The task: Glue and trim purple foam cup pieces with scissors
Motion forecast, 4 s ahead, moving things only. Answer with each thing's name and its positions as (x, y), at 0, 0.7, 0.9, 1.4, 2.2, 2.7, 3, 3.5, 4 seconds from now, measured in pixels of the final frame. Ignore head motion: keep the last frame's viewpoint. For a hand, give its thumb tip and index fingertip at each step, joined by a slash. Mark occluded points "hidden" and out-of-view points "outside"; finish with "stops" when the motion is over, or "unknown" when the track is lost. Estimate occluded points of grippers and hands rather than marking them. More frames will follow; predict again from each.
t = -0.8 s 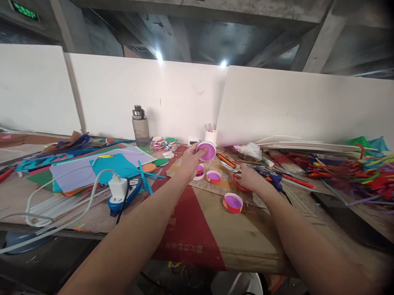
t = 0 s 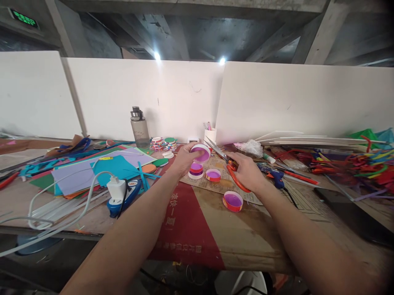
purple foam cup with white rim: (200, 154) (203, 161) (202, 161) (202, 161) (205, 154) (212, 158) (214, 162) (205, 154) (212, 157)
red-handled scissors: (228, 162) (227, 167) (227, 166) (226, 166) (228, 161) (231, 158) (232, 158) (237, 158) (231, 159)
left hand: (205, 153)/(205, 148) (207, 160)/(211, 156) (206, 161)/(211, 157) (205, 161)/(208, 159) (210, 154)/(205, 148) (217, 155)/(211, 151) (220, 160)/(214, 153) (209, 149)/(206, 146) (219, 154)/(213, 149)
right hand: (227, 166)/(221, 155) (228, 170)/(220, 157) (229, 169)/(220, 157) (229, 169)/(220, 156) (223, 164)/(219, 156) (218, 160)/(217, 154) (219, 159)/(220, 156) (226, 152)/(228, 160) (217, 159)/(218, 157)

